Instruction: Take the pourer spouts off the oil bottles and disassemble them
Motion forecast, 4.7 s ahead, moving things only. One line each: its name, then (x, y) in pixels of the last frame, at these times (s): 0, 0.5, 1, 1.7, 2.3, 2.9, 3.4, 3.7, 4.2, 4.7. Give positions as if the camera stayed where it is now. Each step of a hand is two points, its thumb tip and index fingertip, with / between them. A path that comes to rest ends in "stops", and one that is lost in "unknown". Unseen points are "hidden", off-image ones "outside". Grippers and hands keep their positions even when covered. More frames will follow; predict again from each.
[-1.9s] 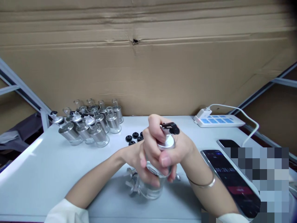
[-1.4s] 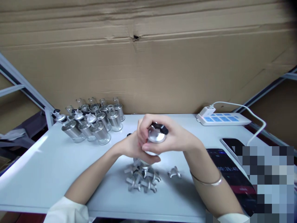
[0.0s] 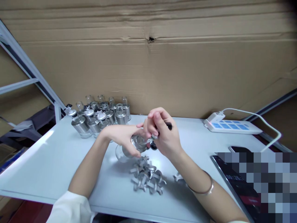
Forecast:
glass oil bottle with steel sleeve: (132, 146) (125, 143) (125, 132) (123, 131) (125, 130) (123, 123) stops
silver pourer spout: (156, 133) (148, 127) (175, 119) (188, 116) (188, 115) (190, 129) (161, 116) (158, 122) (162, 129) (168, 129)
black spout lever: (168, 126) (179, 121) (190, 115) (206, 113) (206, 112) (198, 121) (171, 115) (163, 116) (170, 123) (175, 122)
black round spout stopper: (150, 142) (143, 130) (170, 119) (184, 116) (184, 115) (180, 131) (154, 117) (153, 125) (158, 131) (165, 132)
left hand: (140, 157)/(146, 147) (129, 148)/(133, 139) (127, 136)/(132, 128) (120, 122)/(127, 122) (123, 120)/(131, 117) (188, 145)/(184, 127) (168, 123)/(164, 118) (162, 131)/(157, 122) (163, 136)/(159, 131) (170, 137)/(168, 135)
right hand: (155, 113)/(149, 120) (154, 109)/(151, 115) (184, 98)/(175, 108) (192, 96)/(188, 105) (193, 96)/(184, 106) (219, 110)/(178, 94) (163, 120)/(171, 110) (156, 122)/(171, 120) (158, 127)/(173, 125) (175, 128)/(178, 127)

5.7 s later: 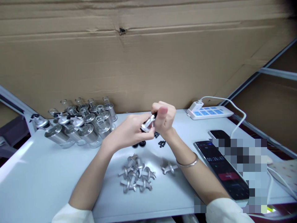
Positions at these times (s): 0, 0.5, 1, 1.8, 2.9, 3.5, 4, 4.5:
silver pourer spout: (147, 125) (141, 122) (136, 119) (134, 118) stops
black spout lever: (155, 115) (158, 107) (153, 123) (153, 124) stops
small black spout cap: hidden (145, 113) (141, 111) (139, 110) stops
black round spout stopper: (143, 129) (137, 125) (133, 123) (131, 121) stops
left hand: (150, 130)/(144, 130) (145, 127)/(139, 127) (142, 124)/(137, 124) (140, 123)/(135, 123) stops
right hand: (158, 113)/(155, 120) (153, 99)/(161, 107) (152, 121)/(152, 122) (163, 134)/(154, 124) (156, 138)/(150, 125) (155, 137)/(150, 127) (142, 126)/(148, 123) unknown

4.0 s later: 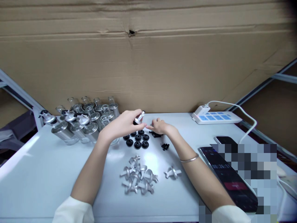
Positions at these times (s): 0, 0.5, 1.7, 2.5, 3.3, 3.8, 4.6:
silver pourer spout: (139, 119) (139, 119) (148, 118) (179, 147) (177, 185) (173, 179) (144, 147)
small black spout cap: (143, 112) (143, 112) hidden (177, 105) (170, 141) (171, 149) hidden
left hand: (145, 124)/(140, 124) (144, 124)/(139, 124) (154, 121)/(148, 129) (186, 150)/(184, 160) (181, 194)/(171, 190) (176, 186)/(169, 183) (145, 153)/(145, 143)

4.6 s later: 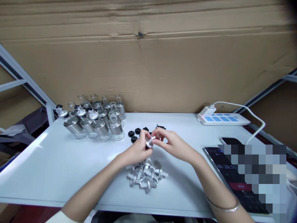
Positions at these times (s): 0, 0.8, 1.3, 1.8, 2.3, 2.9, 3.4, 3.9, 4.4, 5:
silver pourer spout: (149, 142) (154, 133) (150, 133) (153, 133) (151, 143) (146, 139) (157, 135) (165, 128) (169, 127) (161, 152)
black round spout stopper: hidden (150, 134) (146, 134) (148, 135) (147, 145) (143, 141) (139, 132) (140, 121) (139, 124) (137, 125)
left hand: (150, 148)/(150, 139) (144, 146)/(139, 126) (145, 142)/(142, 126) (142, 135)/(143, 128) (147, 146)/(149, 143) (142, 134)/(138, 143) (142, 131)/(139, 134) (135, 123)/(140, 123) (134, 123)/(141, 121) (130, 151)/(133, 142)
right hand: (153, 139)/(153, 141) (153, 132)/(156, 139) (151, 132)/(152, 138) (155, 132)/(157, 141) (150, 145)/(155, 153) (148, 144)/(144, 146) (158, 135)/(158, 142) (167, 128)/(166, 136) (169, 127)/(168, 136) (163, 152)/(159, 154)

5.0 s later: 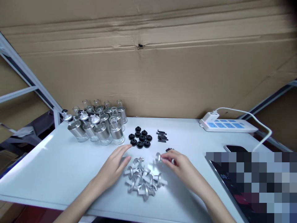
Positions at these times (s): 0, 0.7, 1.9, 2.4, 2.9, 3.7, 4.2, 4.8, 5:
silver pourer spout: (159, 158) (151, 171) (151, 171) (151, 171) (151, 171) hidden hidden hidden hidden
silver pourer spout: (95, 119) (95, 119) (97, 118) (94, 116) (90, 122) (153, 162) (152, 164) (158, 171) (160, 174)
black spout lever: hidden (91, 114) (93, 115) (89, 113) (83, 119) (156, 154) (156, 154) (160, 159) (160, 150)
small black spout cap: hidden hidden hidden hidden hidden (152, 150) (151, 151) (156, 156) (159, 161)
left hand: (129, 155)/(133, 146) (95, 131)/(85, 122) (100, 117)/(97, 115) (97, 115)/(95, 114) (97, 127)/(94, 118) (159, 173)/(151, 165) (162, 169)/(150, 164) (170, 183)/(156, 174) (171, 186)/(155, 174)
right hand: (163, 158)/(158, 159) (160, 156)/(157, 160) (157, 166)/(150, 164) (158, 164)/(153, 152) (160, 156)/(156, 145) (157, 165)/(151, 143) (158, 165)/(146, 145) (166, 168)/(151, 152) (168, 153)/(157, 153)

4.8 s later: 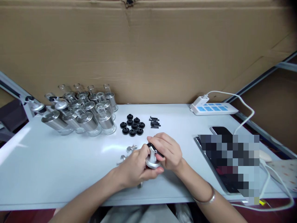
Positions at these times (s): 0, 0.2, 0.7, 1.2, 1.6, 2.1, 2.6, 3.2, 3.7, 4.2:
silver pourer spout: (152, 160) (154, 162) (152, 161) (151, 160) (152, 160) (150, 154) stops
black spout lever: (156, 150) (155, 139) (160, 127) (156, 129) stops
small black spout cap: (149, 145) (153, 149) (152, 149) (151, 148) (153, 149) (155, 144) (155, 143) (163, 143) (168, 142) (166, 145)
left hand: (164, 171)/(150, 162) (165, 172)/(149, 163) (163, 170)/(146, 161) (163, 170)/(145, 160) (163, 169)/(147, 161) (154, 160)/(151, 156) (151, 156)/(152, 152) (153, 158)/(151, 153) (156, 159)/(151, 152) (155, 160)/(150, 152)
right hand: (163, 158)/(145, 142) (163, 142)/(151, 142) (161, 124)/(159, 125) (161, 129)/(157, 129) (159, 128)/(157, 129) (156, 141)/(153, 142) (155, 142)/(155, 144) (172, 138)/(178, 140) (170, 143)/(167, 143) (169, 144)/(166, 144)

